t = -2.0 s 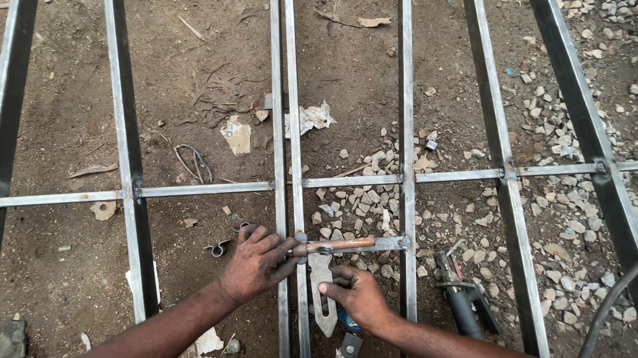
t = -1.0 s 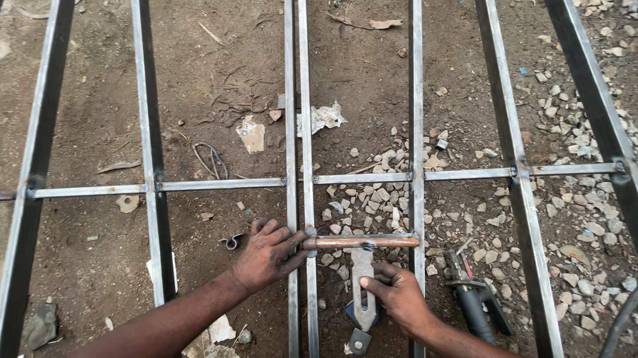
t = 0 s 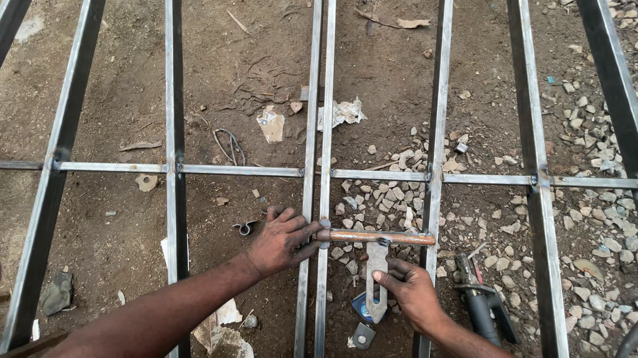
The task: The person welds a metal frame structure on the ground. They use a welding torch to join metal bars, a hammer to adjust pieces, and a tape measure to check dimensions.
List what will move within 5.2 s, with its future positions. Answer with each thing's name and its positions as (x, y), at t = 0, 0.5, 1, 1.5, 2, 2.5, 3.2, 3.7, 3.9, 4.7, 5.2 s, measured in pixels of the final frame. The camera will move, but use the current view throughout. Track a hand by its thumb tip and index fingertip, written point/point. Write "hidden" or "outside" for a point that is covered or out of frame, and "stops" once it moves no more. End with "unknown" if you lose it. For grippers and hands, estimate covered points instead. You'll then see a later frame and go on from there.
sliding bolt latch with slotted hasp: (377, 257) (377, 256) (376, 254) (358, 234) (354, 228) (357, 227) (356, 228) (379, 236) (366, 272) (358, 270) (358, 270)
metal bolt guide bracket: (324, 235) (324, 233) (328, 233) (325, 216) (321, 210) (317, 210) (312, 210) (311, 209) (311, 209) (307, 213) (313, 220)
left hand: (317, 248)/(323, 222) (317, 247)/(323, 222) (323, 247)/(328, 222) (319, 227)/(318, 206) (314, 220)/(314, 200) (310, 221)/(311, 204) (306, 220)/(306, 204) (304, 219)/(304, 203) (303, 219)/(303, 202) (300, 223)/(302, 205) (308, 233)/(310, 209)
right hand: (377, 276)/(375, 262) (377, 276)/(376, 263) (383, 275)/(384, 269) (375, 253)/(375, 244) (371, 244)/(370, 238) (364, 240)/(362, 234) (366, 240)/(360, 236) (389, 252)/(383, 249) (377, 286)/(372, 282) (402, 300)/(400, 284) (458, 314)/(496, 305)

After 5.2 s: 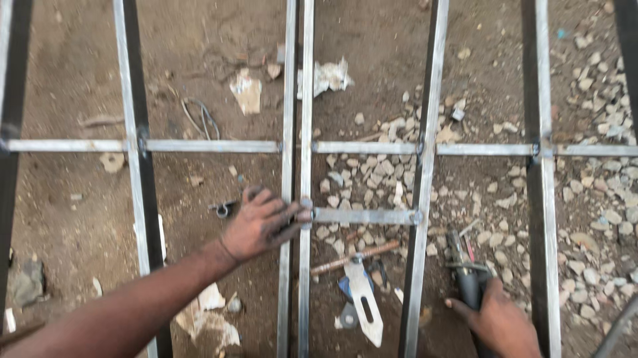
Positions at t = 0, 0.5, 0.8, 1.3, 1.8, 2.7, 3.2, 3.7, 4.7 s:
welding electrode holder: (468, 278) (533, 283) (548, 261) (407, 250) (375, 255) (366, 254) (368, 251) (369, 252) (366, 246)
right hand: (454, 303)/(492, 294) (496, 286)/(518, 283) (550, 280)/(536, 245) (400, 282)/(409, 231) (354, 286)/(383, 233) (353, 286)/(377, 233) (353, 285)/(373, 234) (352, 282)/(375, 229) (349, 278)/(374, 231)

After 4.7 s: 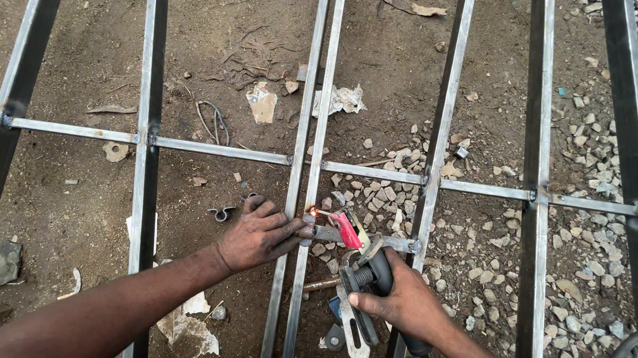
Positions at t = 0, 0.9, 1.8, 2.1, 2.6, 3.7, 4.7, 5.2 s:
welding electrode holder: (368, 271) (365, 268) (364, 268) (366, 268) (435, 261) (478, 274) (484, 274) (478, 260)
metal bolt guide bracket: (220, 215) (220, 215) (220, 215) (220, 215) (220, 215) (220, 215) (220, 215) (209, 226)
left hand: (298, 245)/(304, 220) (300, 244)/(312, 233) (286, 239)/(296, 238) (290, 242)/(307, 236) (296, 241)/(305, 231) (305, 238)/(299, 215) (308, 222)/(301, 212) (232, 220)/(225, 215)
right hand: (349, 300)/(373, 257) (345, 295)/(370, 255) (350, 299)/(366, 254) (346, 297)/(365, 252) (414, 286)/(435, 252) (465, 287)/(505, 295) (481, 287)/(519, 286) (467, 275)/(520, 273)

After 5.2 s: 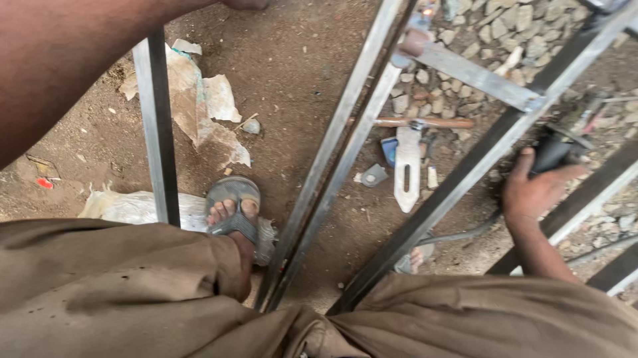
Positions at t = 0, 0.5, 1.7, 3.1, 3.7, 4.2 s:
sliding bolt latch with slotted hasp: (409, 145) (409, 145) (409, 145) (409, 145) (401, 124) (398, 99)
welding electrode holder: (560, 149) (579, 127) stops
metal bolt guide bracket: (257, 22) (241, 39) (520, 107) (491, 70) (468, 16) (467, 7)
left hand: (288, 24)/(276, 15) (246, 54)/(232, 51) (525, 146)/(532, 107) (485, 89)/(472, 62) (417, 140)/(373, 149) (416, 124)/(399, 139)
right hand: (525, 160)/(589, 171) (512, 145)/(562, 149) (471, 192)/(486, 185) (501, 95)/(510, 50) (474, 35)/outside (488, 5)/(503, 2)

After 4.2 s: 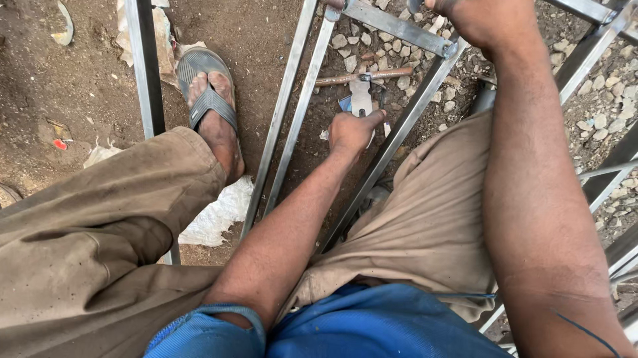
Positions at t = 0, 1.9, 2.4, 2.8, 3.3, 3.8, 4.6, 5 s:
sliding bolt latch with slotted hasp: (361, 93) (393, 63) (390, 61) (381, 50) (379, 54) (382, 58) stops
metal bolt guide bracket: (416, 5) hidden hidden hidden (475, 58) (465, 65) (419, 54) (414, 52)
left hand: (381, 119)/(366, 134) (380, 116)/(373, 96) (377, 113)/(372, 98) (375, 102)/(371, 91) (374, 104)/(371, 92) (376, 107)/(373, 93) (374, 111)/(372, 99) (375, 111)/(371, 101)
right hand: (431, 2)/outside outside unknown

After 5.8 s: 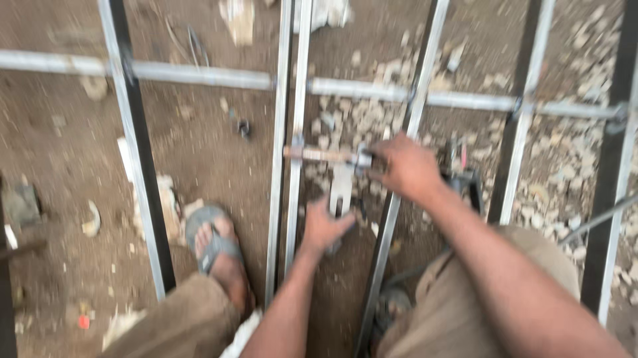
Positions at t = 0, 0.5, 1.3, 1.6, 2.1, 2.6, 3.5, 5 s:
sliding bolt latch with slotted hasp: (341, 172) (344, 185) (341, 186) (341, 186) (340, 184) (342, 182) (344, 182) (349, 177)
metal bolt guide bracket: (363, 159) (367, 170) (366, 171) (367, 172) (366, 171) (367, 170) (372, 170) (372, 168)
left hand: (353, 214)/(344, 196) (356, 221)/(350, 207) (352, 222)/(347, 214) (355, 214)/(343, 207) (341, 196)/(340, 198) (343, 197)/(343, 200) (345, 195)/(344, 202) (359, 192)/(343, 186)
right hand: (366, 175)/(370, 151) (373, 183)/(377, 162) (372, 186)/(376, 166) (375, 186)/(376, 166) (372, 185)/(376, 165) (375, 186)/(375, 166) (380, 184)/(380, 164) (378, 184)/(381, 164)

